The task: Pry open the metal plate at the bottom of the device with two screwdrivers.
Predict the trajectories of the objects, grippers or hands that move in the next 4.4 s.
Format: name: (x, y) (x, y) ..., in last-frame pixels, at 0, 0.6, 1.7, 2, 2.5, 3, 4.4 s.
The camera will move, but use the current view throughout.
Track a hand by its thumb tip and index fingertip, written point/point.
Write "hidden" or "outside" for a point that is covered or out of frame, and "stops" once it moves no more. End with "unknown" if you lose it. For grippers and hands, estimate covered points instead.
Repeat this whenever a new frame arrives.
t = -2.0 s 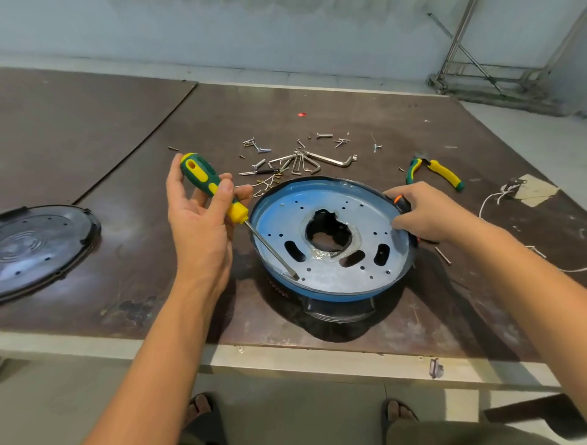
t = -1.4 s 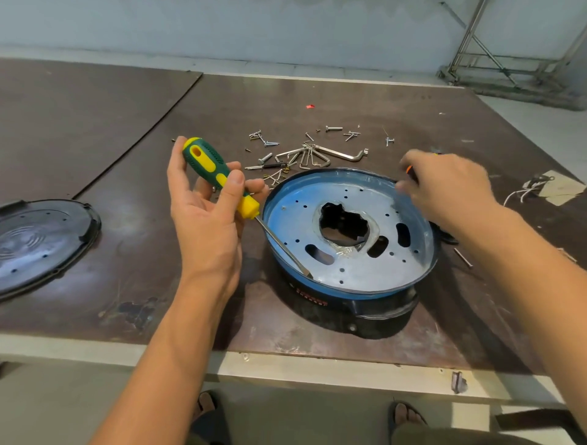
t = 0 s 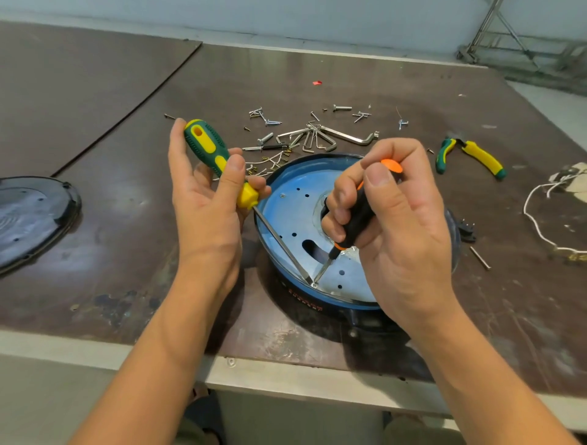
black and orange screwdriver: (356, 220) (353, 224) (335, 221) (337, 226) (338, 217) (329, 222) (344, 219)
right hand: (362, 171)/(360, 169) (361, 171)/(356, 171) (345, 185)/(347, 132) (326, 189)/(340, 150) (340, 183)/(346, 138) (349, 180)/(335, 149) (361, 164)/(346, 150)

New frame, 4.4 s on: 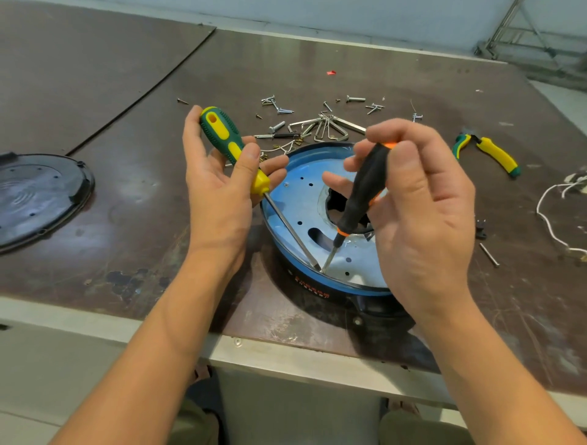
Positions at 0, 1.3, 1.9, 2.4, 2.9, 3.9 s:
right hand: (378, 149)/(363, 135) (367, 161)/(374, 131) (371, 153)/(364, 130) (386, 164)/(373, 133) (387, 148)/(377, 133) (361, 151)/(365, 121)

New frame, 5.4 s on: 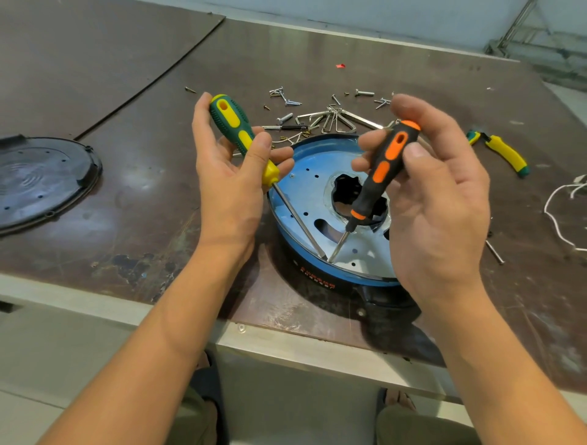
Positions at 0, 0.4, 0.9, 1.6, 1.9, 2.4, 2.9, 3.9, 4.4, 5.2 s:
black and orange screwdriver: (371, 192) (372, 192) (372, 195) (371, 194) (375, 196) (369, 191) (358, 192) (371, 196) (382, 192) (371, 197)
right hand: (402, 150)/(392, 116) (402, 149)/(386, 113) (389, 138)/(388, 119) (377, 150)/(381, 117) (372, 148)/(385, 121) (403, 144)/(389, 113) (357, 157)/(383, 108) (377, 155)/(397, 116) (411, 157)/(410, 111) (384, 153)/(395, 110)

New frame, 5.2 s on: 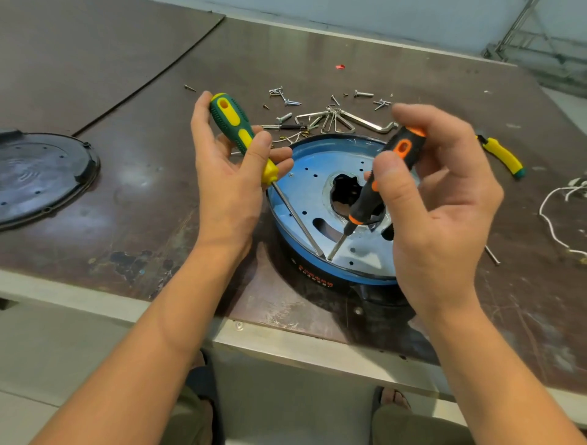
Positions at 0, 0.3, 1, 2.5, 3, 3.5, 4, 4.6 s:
right hand: (383, 152)/(394, 110) (388, 148)/(394, 116) (377, 153)/(394, 125) (396, 154)/(402, 113) (402, 140)/(396, 115) (410, 158)/(405, 112) (383, 152)/(401, 107) (385, 148)/(404, 109)

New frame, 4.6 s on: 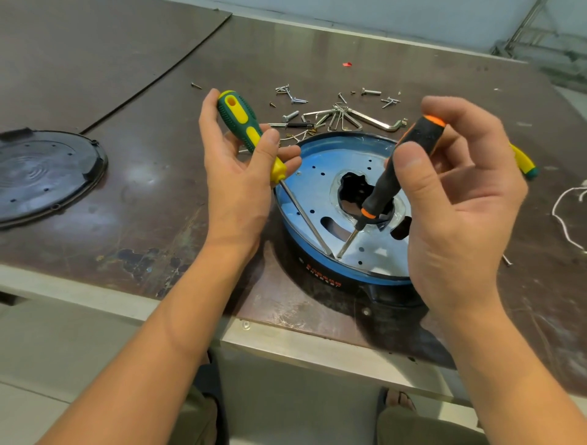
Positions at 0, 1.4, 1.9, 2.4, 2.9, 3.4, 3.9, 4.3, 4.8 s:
green and yellow screwdriver: (261, 150) (262, 151) (265, 149) (267, 149) (271, 150) (267, 153) (268, 154) (266, 156) (248, 149)
black and orange screwdriver: (385, 189) (388, 185) (404, 182) (351, 229) (369, 224) (524, 230) (522, 254) (498, 227) (468, 194)
round blue and black appliance base with metal plate: (366, 208) (366, 208) (366, 208) (366, 208) (366, 208) (366, 208) (366, 208) (370, 211) (357, 221)
long silver screw: (339, 256) (339, 256) hidden hidden hidden (475, 237) (480, 239) stops
left hand: (271, 129)/(221, 93) (272, 130)/(221, 93) (273, 133)/(225, 92) (273, 132)/(224, 93) (277, 134)/(231, 91) (273, 136)/(224, 95) (278, 132)/(228, 93) (273, 134)/(223, 94) (252, 124)/(205, 86)
right hand: (399, 146)/(419, 106) (408, 159)/(408, 105) (367, 190)/(368, 192) (324, 242)/(363, 250) (345, 242)/(373, 244) (489, 235)/(501, 252) (491, 250)/(494, 250) (445, 196)/(458, 215) (433, 208)/(424, 179)

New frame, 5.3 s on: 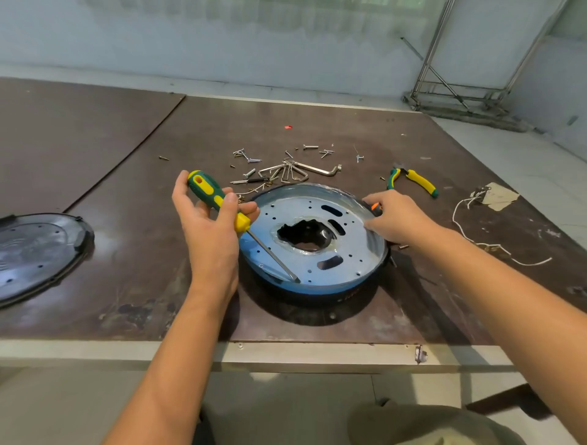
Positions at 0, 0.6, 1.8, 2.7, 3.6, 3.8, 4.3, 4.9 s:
green and yellow screwdriver: (227, 210) (222, 204) (213, 190) (220, 201) (222, 190) (221, 191) (223, 187) (225, 187)
black and orange screwdriver: (378, 209) (378, 210) (315, 220) (310, 222) (301, 219) stops
round blue and black appliance base with metal plate: (311, 242) (308, 233) (306, 228) stops
left hand: (230, 195)/(191, 172) (226, 194)/(183, 166) (217, 177)/(164, 145) (228, 190)/(177, 161) (232, 179)/(176, 146) (232, 180)/(176, 147) (231, 178)/(176, 146) (236, 178)/(180, 142)
right hand: (367, 220)/(355, 207) (367, 216)/(369, 204) (315, 183)/(321, 187) (312, 185)/(315, 187) (304, 194)/(302, 175) (306, 192)/(302, 175) (300, 196)/(302, 174) (317, 189)/(307, 170)

